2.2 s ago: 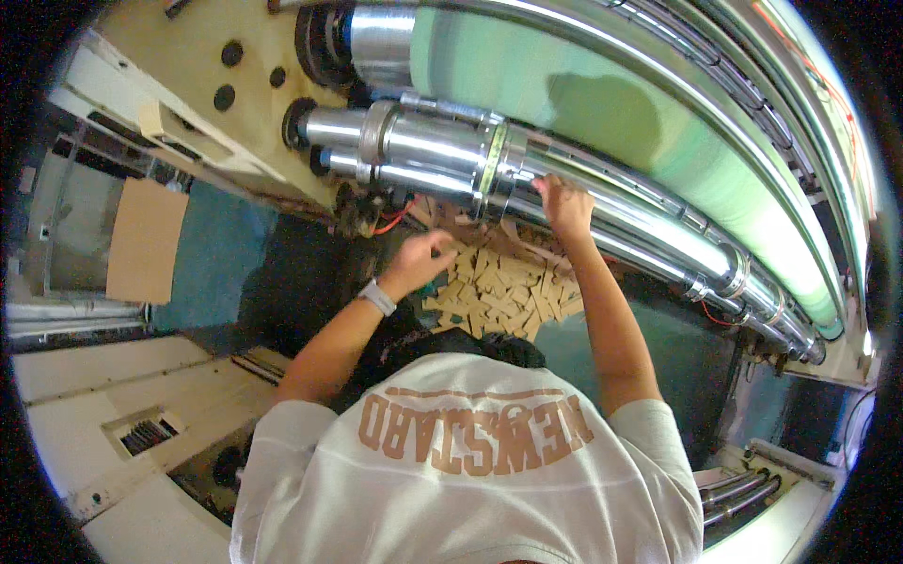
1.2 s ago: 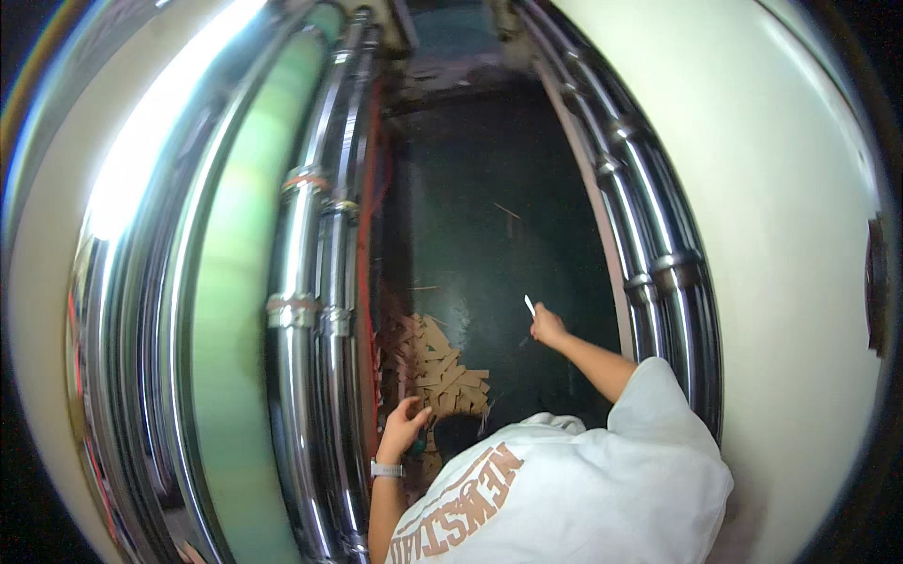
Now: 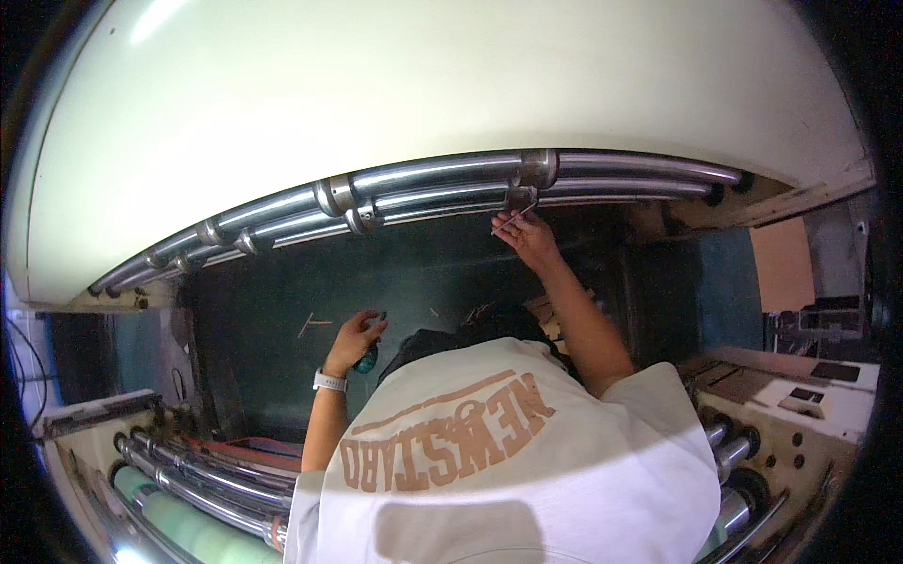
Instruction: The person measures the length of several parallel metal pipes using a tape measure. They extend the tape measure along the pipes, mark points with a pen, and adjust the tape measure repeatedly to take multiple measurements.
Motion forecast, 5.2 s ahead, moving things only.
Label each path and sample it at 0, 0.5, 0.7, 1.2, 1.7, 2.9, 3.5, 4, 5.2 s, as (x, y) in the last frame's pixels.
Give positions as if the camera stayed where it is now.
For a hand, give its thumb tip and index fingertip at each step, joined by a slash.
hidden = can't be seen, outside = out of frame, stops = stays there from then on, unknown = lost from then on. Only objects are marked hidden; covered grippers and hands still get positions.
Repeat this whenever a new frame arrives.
metal hex key: (516, 216) (505, 205) (504, 194) (506, 191) (515, 190) hidden hidden hidden hidden
teal tape measure: (365, 358) (309, 333) (289, 329) (276, 335) (285, 332) (291, 346) (295, 355) hidden (309, 343)
left hand: (384, 325)/(379, 318) (330, 306)/(326, 297) (311, 305)/(306, 293) (303, 316)/(299, 301) (312, 311)/(306, 299) (307, 327)/(302, 317) (311, 332)/(312, 327) (310, 319)/(310, 319) (328, 316)/(329, 314)
right hand: (518, 213)/(510, 214) (508, 206)/(505, 199) (511, 201)/(505, 193) (507, 197)/(503, 193) (511, 189)/(502, 191) (483, 177)/(498, 175) (497, 178)/(510, 184) (500, 180)/(507, 192) (536, 214)/(531, 218)

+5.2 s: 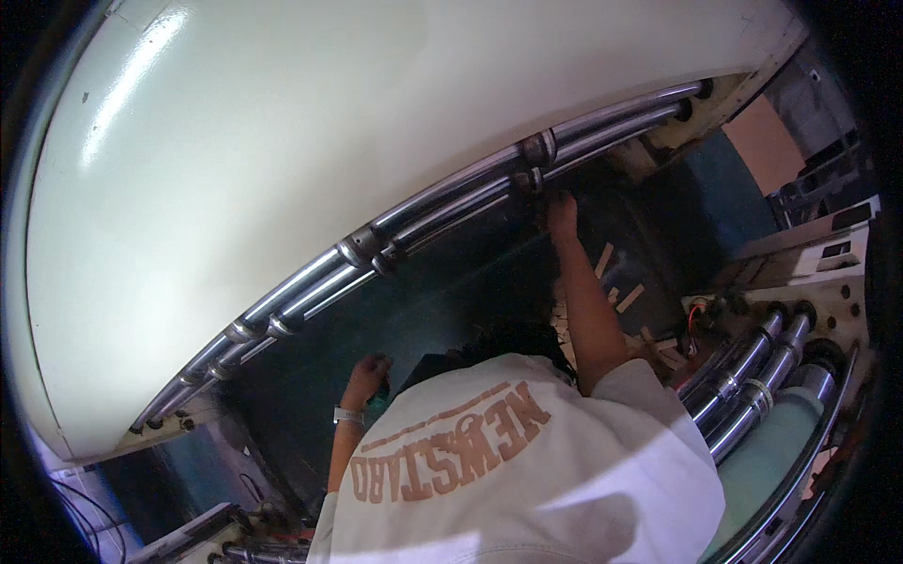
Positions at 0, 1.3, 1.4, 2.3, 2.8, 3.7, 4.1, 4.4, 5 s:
metal hex key: hidden (538, 175) (539, 175) (529, 178) hidden hidden (473, 238) (486, 275) (528, 301)
teal tape measure: (380, 396) (387, 381) (386, 381) (379, 396) (374, 397) (406, 362) (450, 326) (476, 324) (485, 323)
steel shaft collar: (538, 148) (538, 148) (538, 148) (538, 148) (556, 138) (624, 108) stops
left hand: (389, 363)/(387, 361) (397, 352)/(389, 349) (397, 351)/(389, 347) (384, 361)/(380, 359) (378, 368)/(373, 367) (416, 323)/(408, 318) (478, 279)/(450, 253) (517, 286)/(469, 232) (508, 292)/(494, 265)
right hand: (547, 192)/(544, 197) (541, 172)/(530, 175) (544, 171)/(535, 178) (533, 173)/(531, 176) (569, 144)/(559, 141) (621, 123)/(614, 123) (492, 237)/(482, 232) (485, 292)/(475, 279) (520, 238)/(504, 235)

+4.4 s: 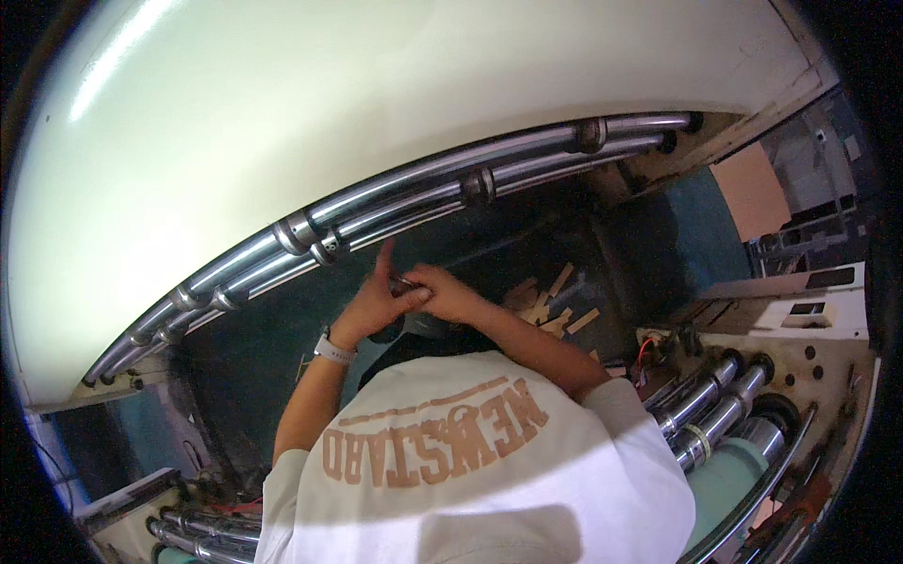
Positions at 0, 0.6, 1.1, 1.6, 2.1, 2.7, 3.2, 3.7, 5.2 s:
metal hex key: (406, 282) (419, 316) (344, 377) (333, 415) (340, 419) (349, 424) (350, 421) (343, 421) (326, 280)
teal tape measure: (387, 329) (379, 330) (329, 389) (305, 401) hidden hidden hidden (312, 434) (296, 393)
left hand: (431, 298)/(395, 238) (403, 304)/(395, 276) (329, 343)/(314, 337) (321, 384)/(303, 384) (330, 393)/(313, 393) (339, 406)/(317, 382) (333, 398)/(318, 382) (330, 428)/(301, 384) (276, 350)/(295, 348)
right hand: (403, 299)/(396, 285) (418, 253)/(401, 248) (324, 310)/(305, 307) (312, 350)/(288, 352) (324, 356)/(294, 357) (318, 359)/(271, 353) (322, 353)/(281, 351) (325, 401)/(293, 396) (335, 353)/(328, 343)

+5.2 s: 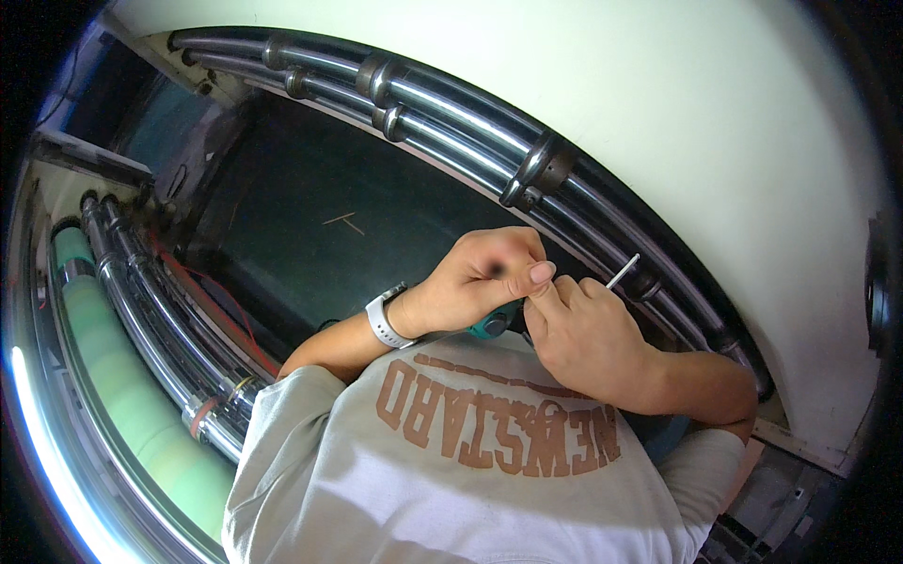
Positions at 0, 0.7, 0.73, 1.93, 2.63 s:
metal hex key: (619, 275) (623, 252) (622, 252) (592, 250) (571, 244)
teal tape measure: (495, 319) (485, 293) (485, 293) (437, 307) (411, 307)
left hand: (543, 276)/(536, 283) (502, 227)/(529, 266) (501, 227)/(530, 267) (442, 267)/(492, 270) (415, 270)/(465, 273)
right hand: (549, 321)/(553, 307) (553, 304)/(556, 286) (553, 303)/(556, 286) (525, 315)/(532, 296) (504, 312)/(503, 286)

